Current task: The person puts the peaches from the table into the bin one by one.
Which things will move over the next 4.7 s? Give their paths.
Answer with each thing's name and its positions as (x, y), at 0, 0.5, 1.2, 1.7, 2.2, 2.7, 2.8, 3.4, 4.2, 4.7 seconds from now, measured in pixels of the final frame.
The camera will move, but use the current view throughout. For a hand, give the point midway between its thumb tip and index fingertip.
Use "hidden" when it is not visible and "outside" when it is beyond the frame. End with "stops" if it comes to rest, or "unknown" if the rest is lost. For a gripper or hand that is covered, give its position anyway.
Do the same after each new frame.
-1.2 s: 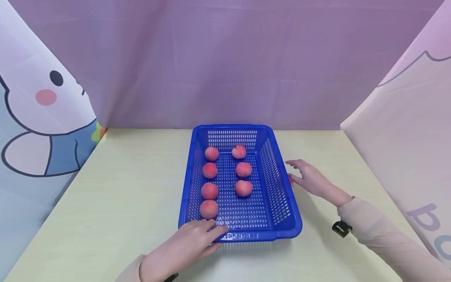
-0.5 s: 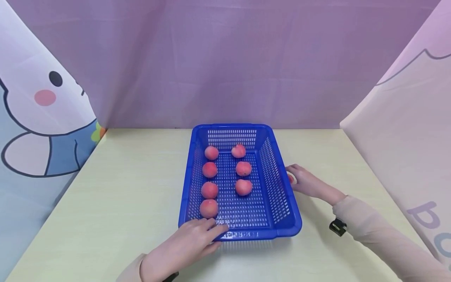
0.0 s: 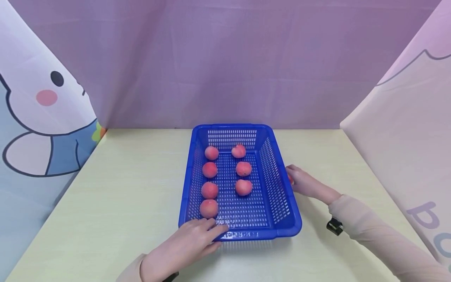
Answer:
pink-red peach: (290, 179) (289, 179) (290, 179) (291, 176) (296, 170) (298, 162) (298, 159) (296, 147) (281, 149) (264, 158)
right hand: (281, 181) (281, 183) (283, 182) (286, 178) (291, 172) (294, 164) (294, 162) (292, 150) (276, 152) (259, 162)

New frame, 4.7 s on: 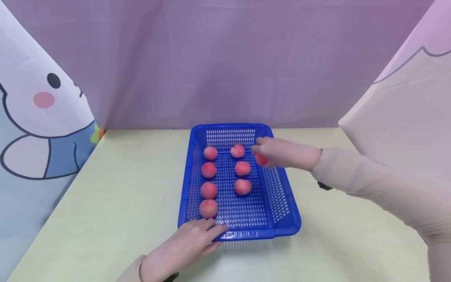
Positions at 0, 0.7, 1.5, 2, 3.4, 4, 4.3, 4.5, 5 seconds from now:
pink-red peach: (262, 157) (250, 177) (244, 196) (243, 203) hidden hidden hidden hidden (248, 216)
right hand: (258, 161) (245, 181) (235, 199) (234, 207) (230, 217) (228, 212) (230, 215) (232, 218) unknown

